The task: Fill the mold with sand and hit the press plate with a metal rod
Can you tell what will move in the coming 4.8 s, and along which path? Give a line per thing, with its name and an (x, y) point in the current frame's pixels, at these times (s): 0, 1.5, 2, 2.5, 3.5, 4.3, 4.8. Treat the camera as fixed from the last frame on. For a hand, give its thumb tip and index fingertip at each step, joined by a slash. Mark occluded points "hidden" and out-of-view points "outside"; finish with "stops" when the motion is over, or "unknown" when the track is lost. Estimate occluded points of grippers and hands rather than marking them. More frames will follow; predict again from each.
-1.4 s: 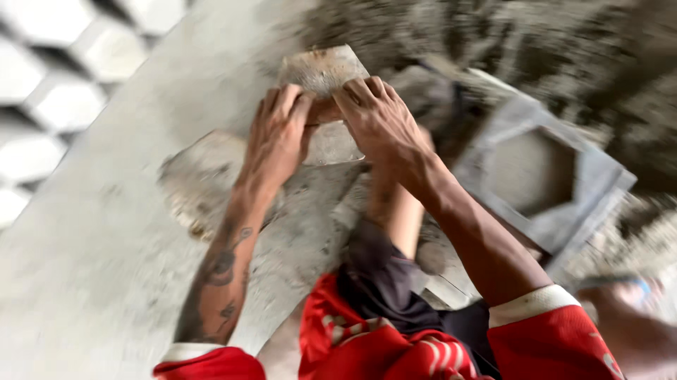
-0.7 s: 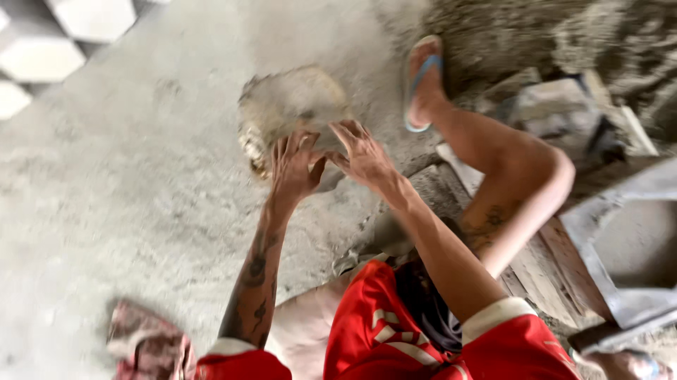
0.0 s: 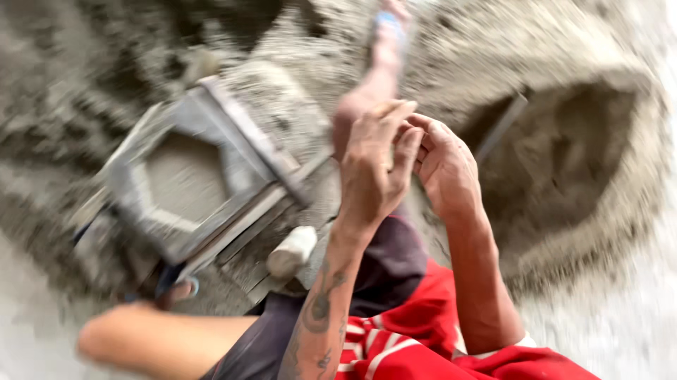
rectangular metal scraper blade: (499, 129) hidden (610, 119) hidden hidden (602, 136) (553, 182)
left hand: (413, 132)/(413, 107) (523, 132)/(499, 134) (494, 145)/(473, 149) (494, 149)/(472, 154) (475, 171)/(451, 168) (478, 177)/(454, 169) (465, 177)/(443, 169)

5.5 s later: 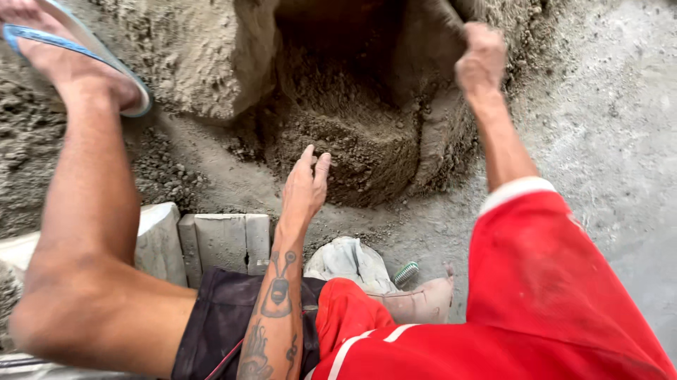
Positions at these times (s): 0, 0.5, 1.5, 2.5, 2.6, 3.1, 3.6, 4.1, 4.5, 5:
rectangular metal scraper blade: (453, 19) (394, 81) (439, 168) (380, 219) (375, 206) (361, 216) (367, 181) (354, 169) (340, 155) (160, 274)
left hand: (330, 158)/(312, 149) (333, 162)/(315, 155) (344, 172)/(330, 168) (332, 175)/(317, 172) (335, 177)/(319, 173) (301, 165)/(291, 169) (279, 167)/(286, 167) (238, 193)/(263, 187) (301, 178)/(305, 178) outside/(88, 329)
right hand: (478, 41)/(463, 29) (418, 110)/(402, 97) (428, 179)/(429, 175) (380, 225)/(379, 224) (371, 208)/(371, 209) (365, 208)/(360, 208) (374, 193)/(365, 194) (315, 203)/(319, 201) (343, 178)/(353, 184) (183, 296)/(188, 277)

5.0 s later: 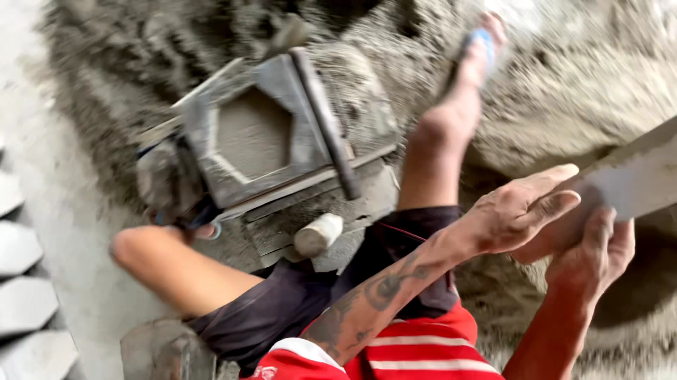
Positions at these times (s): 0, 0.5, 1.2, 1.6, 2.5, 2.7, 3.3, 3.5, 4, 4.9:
rectangular metal scraper blade: (613, 190) (286, 104) (234, 86) (213, 166) (218, 102) (283, 113) (506, 265) (426, 292) (429, 275) (525, 153)
left hand: (559, 193)/(563, 165) (167, 171)/(178, 152) (106, 174)/(129, 153) (106, 172)/(130, 152) (126, 177)/(127, 141) (203, 144)/(209, 110) (522, 205)/(507, 189) (521, 229)/(496, 206) (521, 227)/(492, 208) (471, 102)/(475, 79)
right hand: (596, 206)/(589, 203) (287, 110)/(305, 111) (236, 105)/(243, 103) (226, 184)/(231, 182) (243, 123)/(251, 128) (303, 116)/(317, 126) (487, 274)/(485, 268) (448, 287)/(444, 281) (431, 267)/(427, 264) (522, 169)/(527, 166)

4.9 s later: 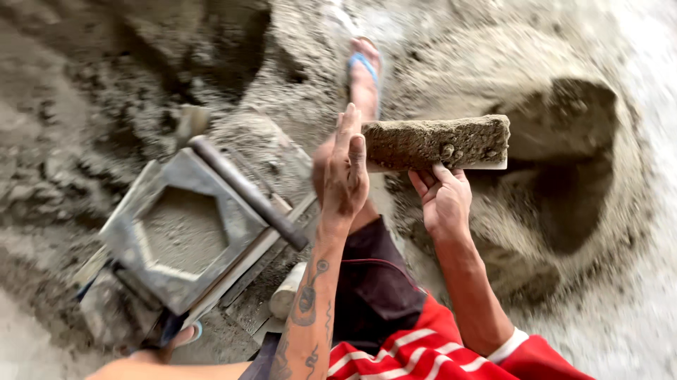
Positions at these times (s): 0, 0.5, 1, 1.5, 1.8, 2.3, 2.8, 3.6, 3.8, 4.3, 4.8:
rectangular metal scraper blade: (434, 148) (219, 204) (164, 192) (167, 196) (168, 195) (165, 193) (161, 195) (165, 193) (163, 193) (149, 199) (187, 223)
left hand: (358, 139)/(357, 113) (134, 257)/(123, 231) (148, 266)/(138, 249) (219, 269)/(203, 265) (213, 273)/(200, 270) (197, 272)/(195, 269) (162, 262)/(171, 257) (235, 269)/(222, 257) (235, 263)/(228, 260) (105, 280)/(113, 273) (82, 297)/(68, 290)
right hand: (437, 162)/(441, 157) (229, 224)/(228, 213) (195, 197)/(204, 200) (199, 203)/(200, 198) (197, 203)/(199, 198) (195, 201)/(199, 193) (189, 204)/(198, 201) (193, 206)/(201, 204) (190, 205)/(198, 205) (180, 215)/(188, 217) (189, 229)/(216, 218)

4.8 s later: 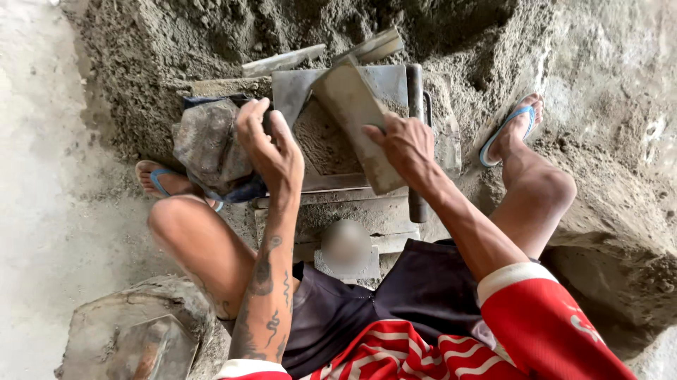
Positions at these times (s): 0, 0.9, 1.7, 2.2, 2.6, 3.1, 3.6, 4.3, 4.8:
rectangular metal scraper blade: (362, 125) (370, 68) (376, 131) (386, 135) (375, 130) (315, 131) (553, 141) (520, 311) (521, 310)
left hand: (272, 114)/(265, 98) (262, 122)/(268, 92) (299, 112)/(271, 75) (321, 109)/(307, 80) (324, 113)/(310, 83) (317, 109)/(306, 80) (571, 169)/(549, 108) (539, 271)/(510, 258) (545, 288)/(514, 270)
right hand: (364, 131)/(384, 140) (393, 97)/(395, 99) (379, 133)/(386, 152) (403, 141)/(405, 157) (379, 138)/(383, 160) (338, 139)/(337, 158) (527, 195)/(516, 209) (512, 315)/(505, 320) (501, 300)/(499, 305)

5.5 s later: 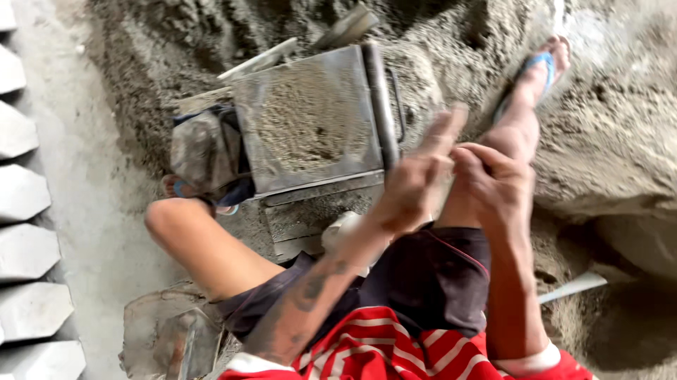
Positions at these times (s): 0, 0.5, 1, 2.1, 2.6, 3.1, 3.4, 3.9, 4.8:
left hand: (437, 153)/(458, 112) (239, 140)/(257, 99) (267, 138)/(272, 105) (196, 138)/(209, 102) (217, 134)/(225, 101) (271, 134)/(258, 102) (277, 116)/(265, 80) (283, 97)/(281, 67) (254, 100)/(251, 63)
right hand: (461, 155)/(461, 147) (332, 152)/(330, 135) (304, 188)/(312, 149) (265, 209)/(268, 167) (263, 199)/(270, 154) (324, 131)/(349, 90) (322, 116)/(335, 71) (312, 78)/(304, 45) (303, 66)/(307, 51)

